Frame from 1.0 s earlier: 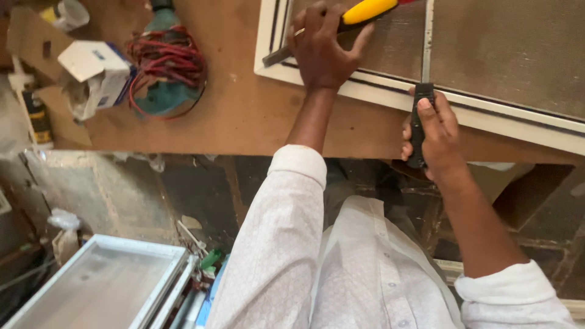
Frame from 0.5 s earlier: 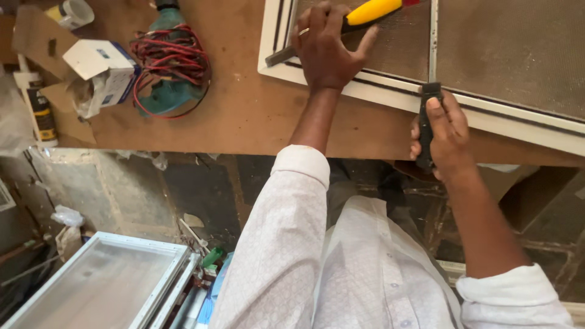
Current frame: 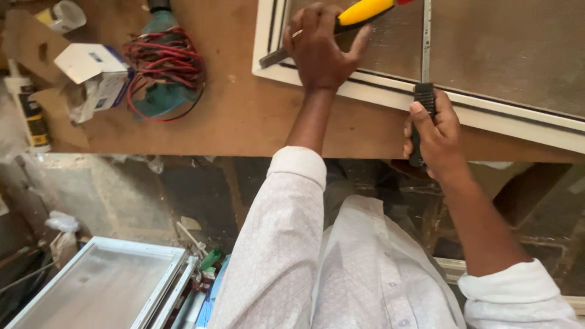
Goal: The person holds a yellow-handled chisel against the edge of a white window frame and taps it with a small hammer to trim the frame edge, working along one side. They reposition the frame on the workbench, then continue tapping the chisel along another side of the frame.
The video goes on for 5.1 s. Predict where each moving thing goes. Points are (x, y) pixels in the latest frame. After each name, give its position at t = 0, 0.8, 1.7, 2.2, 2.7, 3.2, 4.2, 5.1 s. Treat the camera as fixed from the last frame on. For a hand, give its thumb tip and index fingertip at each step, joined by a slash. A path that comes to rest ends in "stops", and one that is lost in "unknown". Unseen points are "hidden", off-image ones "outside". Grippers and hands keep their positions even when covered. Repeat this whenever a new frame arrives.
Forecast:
yellow-handled chisel: (330, 28) (327, 28) (325, 29) (323, 30) (320, 33) (326, 33) (319, 31) (318, 31)
small hammer with black grip: (425, 78) (443, 70) (418, 77) (412, 79) (417, 74) (448, 80) (450, 97) (441, 70)
left hand: (366, 30)/(339, 10) (364, 27)/(337, 10) (361, 26)/(334, 11) (359, 27)/(332, 15) (358, 31)/(332, 18) (363, 29)/(338, 15) (352, 26)/(345, 7) (348, 24)/outside
right hand: (417, 103)/(416, 94) (423, 94)/(423, 88) (417, 101)/(416, 94) (403, 104)/(405, 96) (409, 101)/(411, 93) (433, 113)/(436, 104) (432, 131)/(435, 119) (427, 92)/(426, 83)

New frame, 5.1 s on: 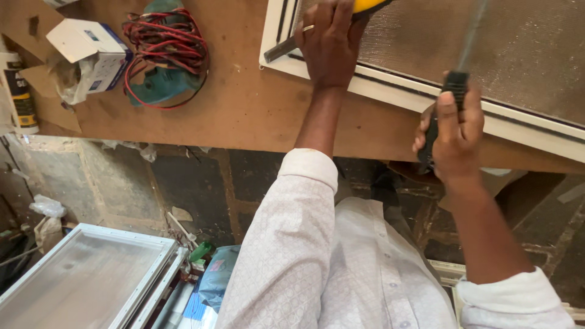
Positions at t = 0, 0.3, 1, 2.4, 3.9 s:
small hammer with black grip: (458, 71) (431, 70) (447, 78) (428, 68) (437, 73)
left hand: (363, 18)/outside (364, 19)/outside (362, 21)/outside (350, 27)/outside (346, 31)/outside
right hand: (443, 93)/(441, 84) (428, 96)/(424, 89) (438, 103)/(428, 91) (427, 94)/(421, 84) (434, 101)/(428, 94)

